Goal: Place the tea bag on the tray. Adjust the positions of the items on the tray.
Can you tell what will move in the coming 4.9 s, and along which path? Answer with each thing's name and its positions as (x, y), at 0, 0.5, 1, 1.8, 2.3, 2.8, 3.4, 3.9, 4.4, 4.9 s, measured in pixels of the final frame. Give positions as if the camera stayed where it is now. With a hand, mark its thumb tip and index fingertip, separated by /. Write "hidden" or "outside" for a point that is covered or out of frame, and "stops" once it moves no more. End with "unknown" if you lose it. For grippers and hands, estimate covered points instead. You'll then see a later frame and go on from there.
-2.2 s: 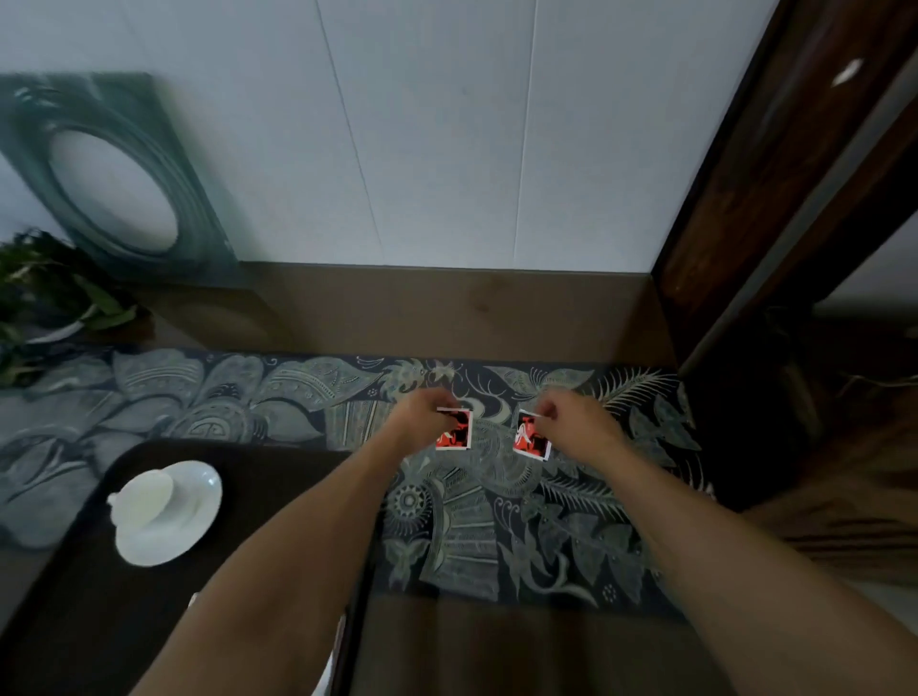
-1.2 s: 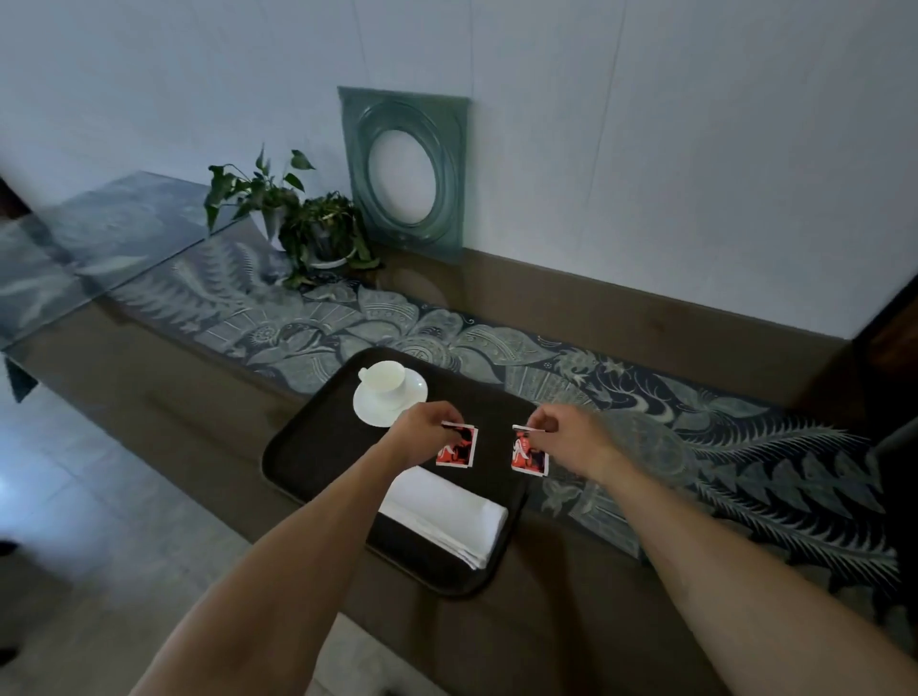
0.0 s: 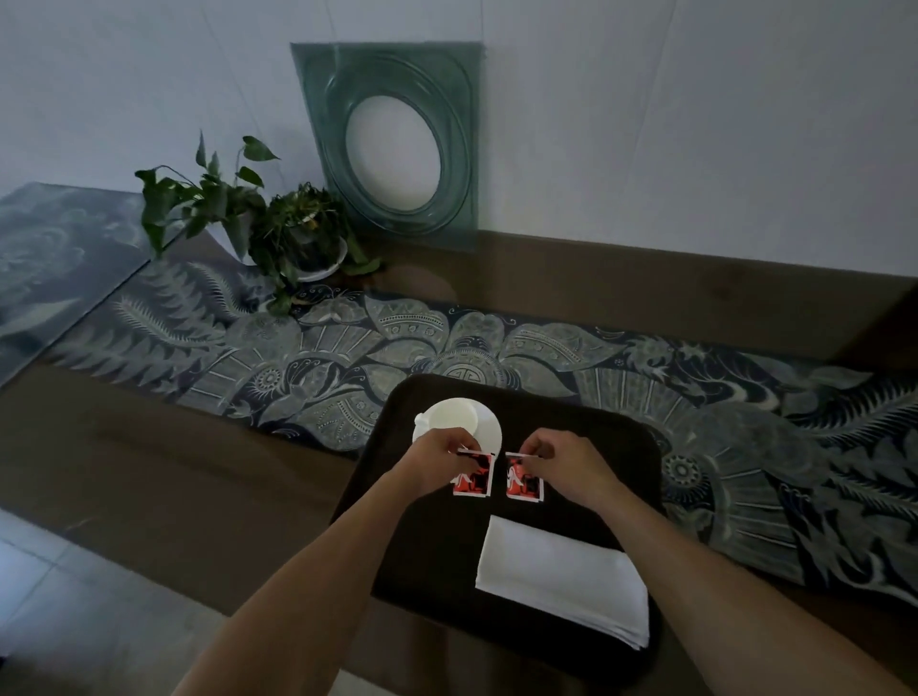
red and white tea bag packet: (472, 475) (554, 462) (575, 459) (584, 460) (585, 457) (582, 450) stops
red and white tea bag packet: (524, 478) (588, 465) (598, 459) stops
left hand: (479, 464)/(482, 453) (559, 454)/(566, 446) (577, 455)/(580, 434) (589, 446)/(574, 430) (590, 443)/(574, 419) (539, 443)/(535, 421) (399, 433)/(415, 398) (389, 456)/(407, 414) (424, 456)/(425, 409) (422, 435)/(445, 396)
right hand: (523, 459)/(521, 455) (587, 452)/(587, 447) (602, 444)/(591, 437) (599, 445)/(605, 427) (604, 441)/(616, 423) (578, 445)/(582, 434) (489, 449)/(498, 428) (486, 478)/(501, 451) (474, 477)/(500, 417) (451, 477)/(504, 448)

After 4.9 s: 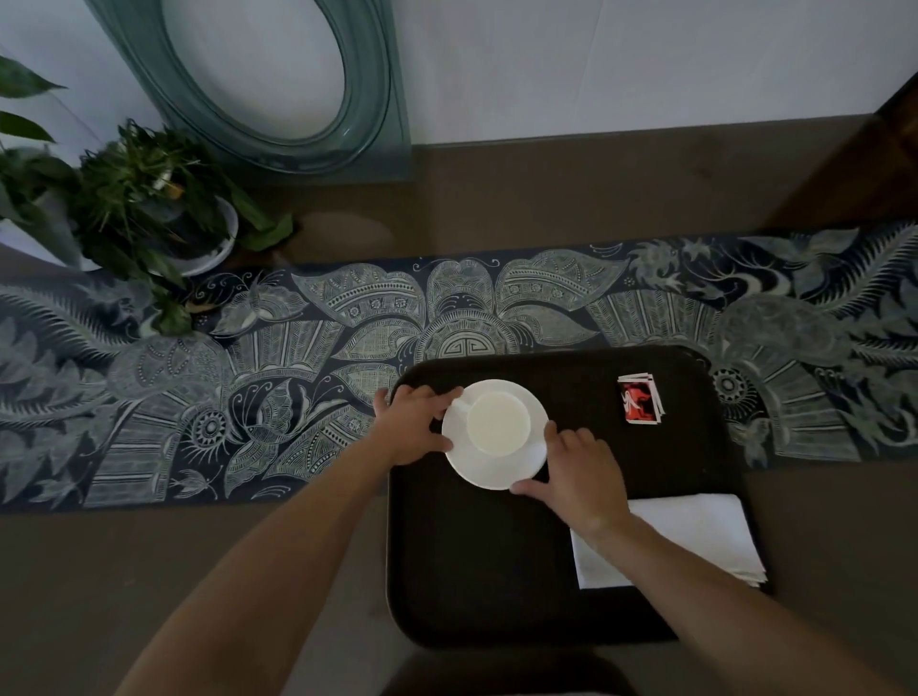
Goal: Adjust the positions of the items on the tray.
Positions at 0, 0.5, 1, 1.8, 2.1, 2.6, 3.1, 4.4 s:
left hand: (451, 440)/(458, 383) (474, 467)/(435, 394) (466, 476)/(440, 404) (453, 429)/(439, 378) (475, 484)/(435, 416) (445, 455)/(461, 381) (452, 475)/(457, 386) (454, 473)/(452, 389)
right hand: (509, 481)/(549, 423) (533, 433)/(531, 374) (534, 423)/(518, 378) (541, 459)/(536, 374) (540, 448)/(502, 373) (520, 484)/(538, 403) (531, 453)/(536, 415) (536, 454)/(533, 410)

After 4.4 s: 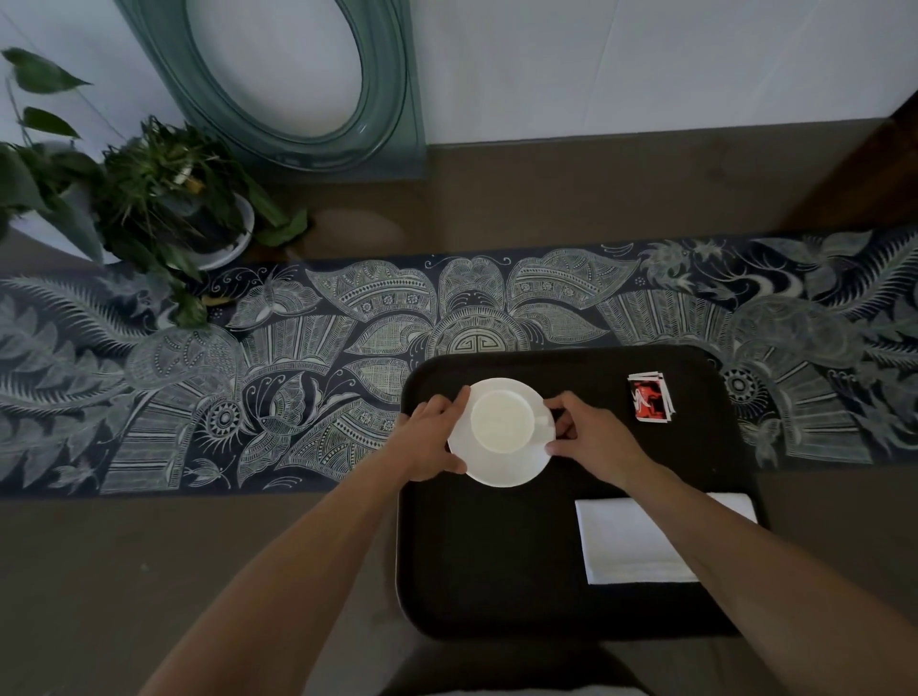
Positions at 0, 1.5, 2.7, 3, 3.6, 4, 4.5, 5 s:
folded white napkin: (666, 540) (685, 556) (665, 548) (613, 550) (588, 540) (586, 532) stops
left hand: (464, 466)/(463, 384) (575, 535)/(550, 499) (563, 514)/(565, 500) (515, 517)/(514, 507) (494, 508)/(479, 497) (496, 504)/(481, 498) (509, 574)/(512, 547) (507, 570)/(508, 563)
right hand: (546, 449)/(543, 406) (702, 521)/(693, 487) (735, 506)/(711, 485) (686, 505)/(667, 491) (659, 499)/(644, 484) (652, 497)/(640, 473) (638, 582)/(624, 549) (645, 575)/(632, 555)

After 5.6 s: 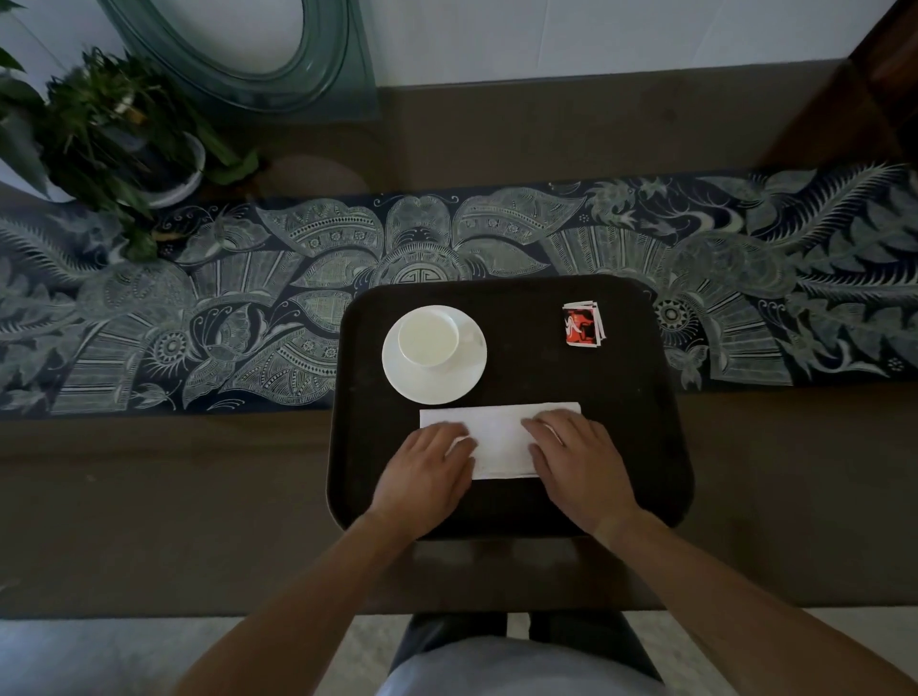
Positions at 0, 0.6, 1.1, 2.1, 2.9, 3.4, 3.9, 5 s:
left hand: (469, 460)/(469, 441) (479, 460)/(467, 412) (469, 467)/(456, 420) (449, 468)/(435, 418) (514, 446)/(498, 413) (586, 412)/(567, 388) (592, 401)/(567, 382) (579, 346)/(567, 298)
right hand: (535, 453)/(531, 425) (522, 451)/(538, 401) (526, 453)/(538, 403) (547, 457)/(561, 406) (588, 437)/(590, 424) (657, 405)/(653, 392) (656, 380)/(649, 367) (592, 345)/(589, 290)

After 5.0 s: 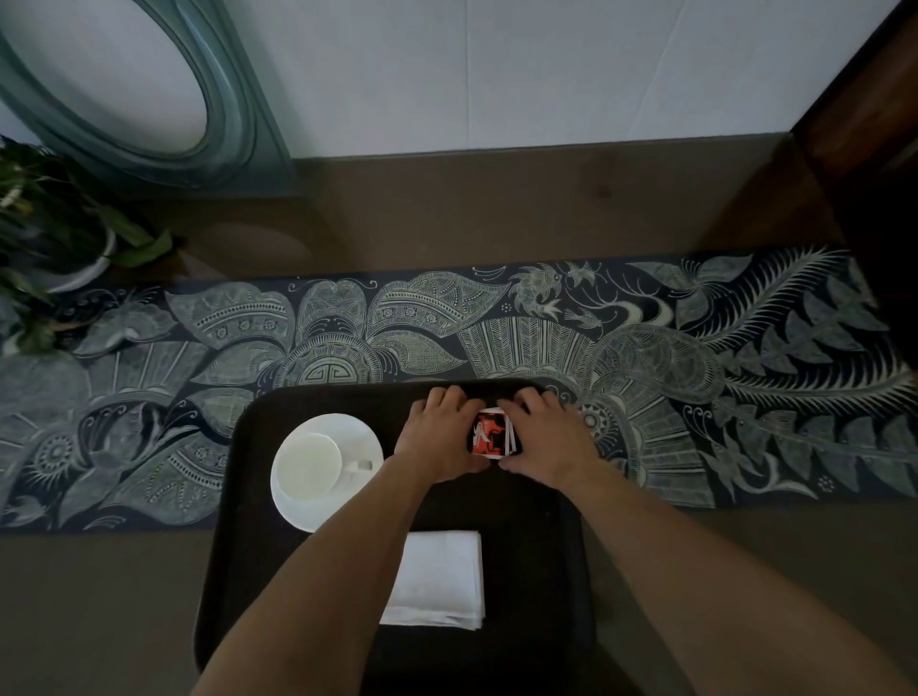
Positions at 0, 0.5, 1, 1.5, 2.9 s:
red and white tea bag packet: (489, 433) (495, 433) (483, 436) (482, 436) (471, 442)
red and white tea bag packet: (498, 432) (500, 432) (487, 434) (486, 435) (475, 440)
left hand: (486, 462)/(479, 403) (496, 459)/(481, 410) (478, 460)/(470, 410) (481, 465)/(471, 400) (466, 465)/(460, 414)
right hand: (500, 461)/(501, 396) (501, 458)/(502, 403) (487, 459)/(494, 407) (487, 464)/(492, 399) (481, 465)/(481, 412)

